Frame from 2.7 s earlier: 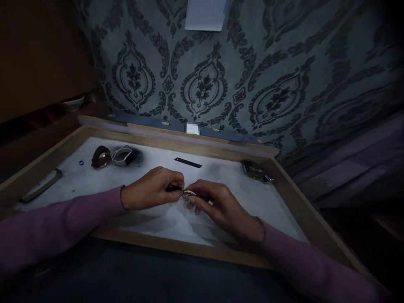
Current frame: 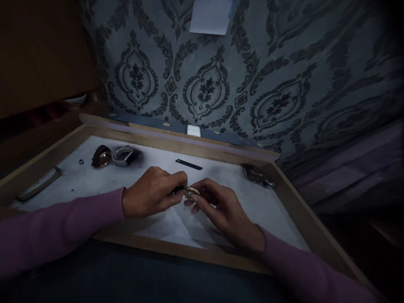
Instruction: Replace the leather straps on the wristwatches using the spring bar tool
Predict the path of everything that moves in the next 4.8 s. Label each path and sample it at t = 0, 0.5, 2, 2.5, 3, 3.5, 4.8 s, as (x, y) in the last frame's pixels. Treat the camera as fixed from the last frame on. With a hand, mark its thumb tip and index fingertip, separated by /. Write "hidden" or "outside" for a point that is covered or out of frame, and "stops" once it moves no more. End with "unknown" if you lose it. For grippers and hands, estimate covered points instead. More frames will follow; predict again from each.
gold watch case: (191, 194) (191, 194) (192, 193) (200, 191) (198, 193) stops
dark leather strap with gold clasp: (177, 189) (177, 187) (173, 180) (165, 166) (170, 170) (172, 171) (176, 175)
left hand: (184, 190)/(182, 191) (183, 189)/(182, 193) (185, 185)/(184, 189) (186, 187)/(178, 200) (188, 188)/(178, 202) (189, 189)/(186, 195) (189, 191)/(190, 194)
right hand: (190, 196)/(189, 195) (190, 197)/(188, 199) (191, 193)/(191, 192) (198, 196)/(195, 190) (197, 198)/(194, 195) (198, 197)/(195, 197) (198, 199)/(195, 200)

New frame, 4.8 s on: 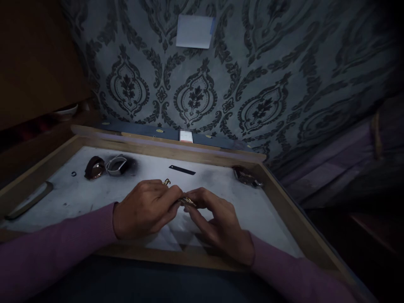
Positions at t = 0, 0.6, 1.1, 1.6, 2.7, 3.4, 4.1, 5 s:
gold watch case: (188, 201) (188, 203) (190, 202) (189, 202) (190, 204) (187, 212) (195, 205) (192, 209)
dark leather strap with gold clasp: (167, 183) (167, 185) (174, 198) (176, 199) (174, 208) (170, 218) (178, 204) (159, 179)
left hand: (180, 199)/(181, 202) (178, 199)/(178, 206) (179, 198)/(182, 197) (180, 200)/(184, 201) (184, 208)/(189, 200) (182, 205)/(179, 212) (184, 207)/(180, 208) (180, 204)/(176, 215)
right hand: (188, 206)/(185, 207) (188, 207)/(182, 208) (192, 204)/(185, 206) (192, 204)/(184, 203) (191, 207)/(182, 205) (188, 215)/(179, 215) (194, 205)/(187, 205) (192, 211)/(184, 209)

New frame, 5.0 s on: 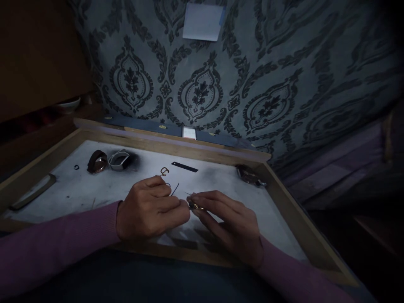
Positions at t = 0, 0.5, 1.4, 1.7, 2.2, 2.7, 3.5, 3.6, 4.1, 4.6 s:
gold watch case: (196, 206) (198, 205) (197, 206) (198, 206) (198, 208) (198, 209) (201, 207) (201, 204) (199, 198) (197, 199)
dark leather strap with gold clasp: (163, 175) (164, 174) (165, 183) (166, 183) (170, 182) (173, 183) (178, 185) (180, 185) (173, 191) (174, 195)
left hand: (184, 201)/(180, 211) (186, 198)/(187, 202) (186, 204)/(186, 209) (186, 209)/(188, 209) (187, 207)/(187, 215) (185, 201)/(180, 218) (189, 203)/(190, 206) (188, 200)/(190, 204) (187, 191)/(187, 201) (185, 193)/(183, 202)
right hand: (196, 208)/(189, 205) (198, 207)/(190, 204) (196, 209)/(186, 204) (196, 207)/(189, 205) (197, 209)/(189, 207) (200, 214)/(190, 204) (197, 207)/(191, 203) (198, 205)/(191, 202) (197, 200)/(192, 197) (194, 202)/(191, 198)

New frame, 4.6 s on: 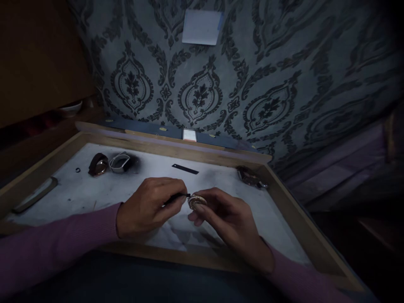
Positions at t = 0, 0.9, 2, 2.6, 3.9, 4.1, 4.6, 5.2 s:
gold watch case: (197, 202) (195, 203) (193, 204) (196, 207) (200, 213) (199, 213) (199, 221) (197, 213)
dark leather strap with gold clasp: (174, 198) hidden hidden (151, 177) (176, 207) (177, 209) (175, 219) (165, 189)
left hand: (185, 196)/(184, 205) (184, 198)/(179, 207) (183, 198)/(178, 207) (185, 200)/(180, 210) (182, 195)/(186, 211) (185, 196)/(175, 216) (189, 212)/(192, 220) (188, 212)/(200, 207)
right hand: (194, 205)/(191, 201) (193, 207)/(189, 203) (192, 208)/(188, 204) (198, 209)/(189, 206) (198, 216)/(189, 206) (198, 214)/(191, 206) (198, 219)/(189, 204) (198, 215)/(195, 204)

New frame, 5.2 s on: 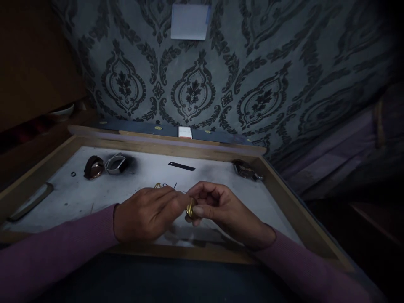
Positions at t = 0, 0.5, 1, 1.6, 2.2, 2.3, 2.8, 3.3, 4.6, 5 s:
gold watch case: (191, 209) (191, 208) (189, 205) (189, 205) (193, 199) (195, 198) (195, 199) (190, 190) (181, 183) (182, 183)
dark leather strap with gold clasp: (158, 187) (164, 184) (182, 200) (179, 199) (181, 194) (182, 194) (174, 207) (159, 194) stops
left hand: (181, 207)/(193, 202) (180, 201)/(190, 196) (182, 198)/(187, 198) (181, 198)/(190, 197) (188, 191)/(197, 190) (190, 189)/(198, 188) (195, 194)/(189, 191) (183, 176)/(180, 179) (181, 178)/(174, 184) (181, 178)/(174, 184)
right hand: (192, 210)/(189, 199) (189, 210)/(196, 209) (191, 209)/(200, 205) (189, 207)/(197, 205) (193, 202)/(201, 202) (194, 201)/(202, 202) (195, 203)/(200, 202) (189, 189)/(192, 190) (183, 181)/(183, 181) (184, 180)/(184, 180)

